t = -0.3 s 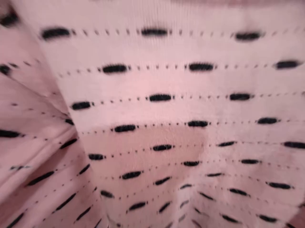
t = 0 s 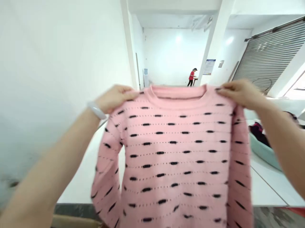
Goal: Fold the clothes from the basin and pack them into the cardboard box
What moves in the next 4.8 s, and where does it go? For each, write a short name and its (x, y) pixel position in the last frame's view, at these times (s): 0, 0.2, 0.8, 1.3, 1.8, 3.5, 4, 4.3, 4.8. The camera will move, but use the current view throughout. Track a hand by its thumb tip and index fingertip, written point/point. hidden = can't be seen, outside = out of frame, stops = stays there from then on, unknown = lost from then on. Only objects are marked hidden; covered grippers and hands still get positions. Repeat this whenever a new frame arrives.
pink sweater with black dashes: (175, 168) (173, 176) (170, 162) (167, 153) (167, 152) (170, 152) (172, 151) (168, 158) (170, 148)
left hand: (141, 95)/(135, 101) (150, 122)/(146, 125) (152, 123)/(150, 126) (152, 122)/(149, 124) (152, 122)/(149, 123) (125, 165)/(121, 167) (103, 139)/(99, 142) unknown

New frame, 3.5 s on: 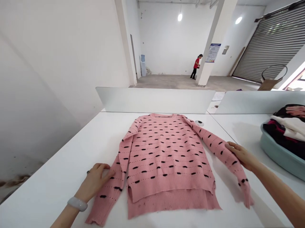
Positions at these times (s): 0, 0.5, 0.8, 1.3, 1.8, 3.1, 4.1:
pink sweater with black dashes: (166, 155) (168, 153) (165, 155) (166, 148) (168, 151) stops
left hand: (114, 169)/(111, 170) (88, 139)/(84, 142) unknown
right hand: (225, 145)/(222, 149) (243, 124)/(243, 124) (244, 123)/(240, 121) (235, 120)/(235, 120) (207, 159)/(200, 153) (217, 201)/(210, 181) (217, 210)/(207, 201)

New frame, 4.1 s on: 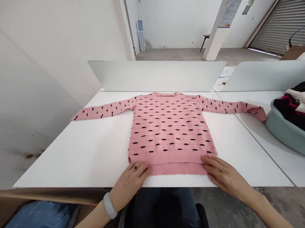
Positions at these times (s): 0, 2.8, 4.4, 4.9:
right hand: (210, 173)/(202, 167) (191, 96)/(189, 85) (199, 109)/(193, 105) (199, 108)/(194, 105)

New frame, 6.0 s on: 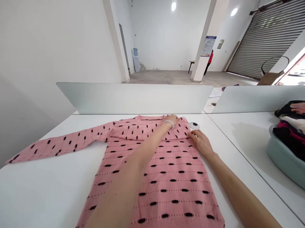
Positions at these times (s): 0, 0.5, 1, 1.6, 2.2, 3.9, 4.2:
pink sweater with black dashes: (150, 165) (148, 159) (154, 168) (154, 168) (154, 168) (131, 166) (112, 181)
left hand: (180, 118)/(177, 122) (186, 119)/(184, 117) (182, 122)/(188, 120) (169, 138)/(166, 130) (56, 155)/(63, 154) unknown
right hand: (191, 137)/(188, 135) (191, 137)/(189, 139) (189, 139)/(187, 138) (189, 140)/(186, 139) (189, 142)/(187, 140) (77, 150)/(83, 151) (32, 102)/(51, 107)

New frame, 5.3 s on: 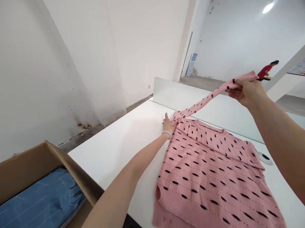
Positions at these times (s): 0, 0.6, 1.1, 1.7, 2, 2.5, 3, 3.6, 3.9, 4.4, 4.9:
pink sweater with black dashes: (212, 171) (211, 176) (210, 176) (210, 176) (210, 174) (209, 174) (210, 174) (212, 166) (213, 167) (204, 169) (206, 171)
left hand: (178, 124)/(167, 113) (177, 129)/(183, 125) (177, 127)/(183, 125) (175, 128)/(181, 128) (176, 131)/(180, 131) (176, 131)/(180, 132) (176, 131)/(179, 132) (175, 130)/(178, 132) (175, 131)/(178, 133) (180, 132)/(179, 131) (182, 134)/(183, 131)
right hand: (234, 83)/(234, 83) (257, 138)/(260, 137) unknown

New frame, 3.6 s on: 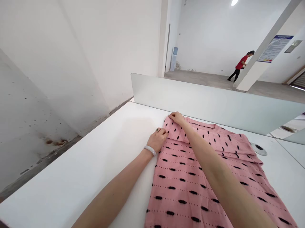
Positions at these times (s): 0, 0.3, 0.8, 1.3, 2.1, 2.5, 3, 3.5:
pink sweater with black dashes: (210, 174) (211, 174) (201, 178) (204, 179) (203, 179) (216, 198) (222, 202) (224, 223)
left hand: (162, 136)/(167, 137) (163, 136)/(167, 138) (169, 137)/(168, 136) (171, 139)/(173, 135) (169, 139)/(171, 133) (166, 177)/(174, 170) outside outside
right hand: (170, 115)/(170, 119) (171, 115)/(170, 118) (223, 130)/(222, 131) (250, 145)/(244, 142) (249, 148)/(243, 147) outside outside outside

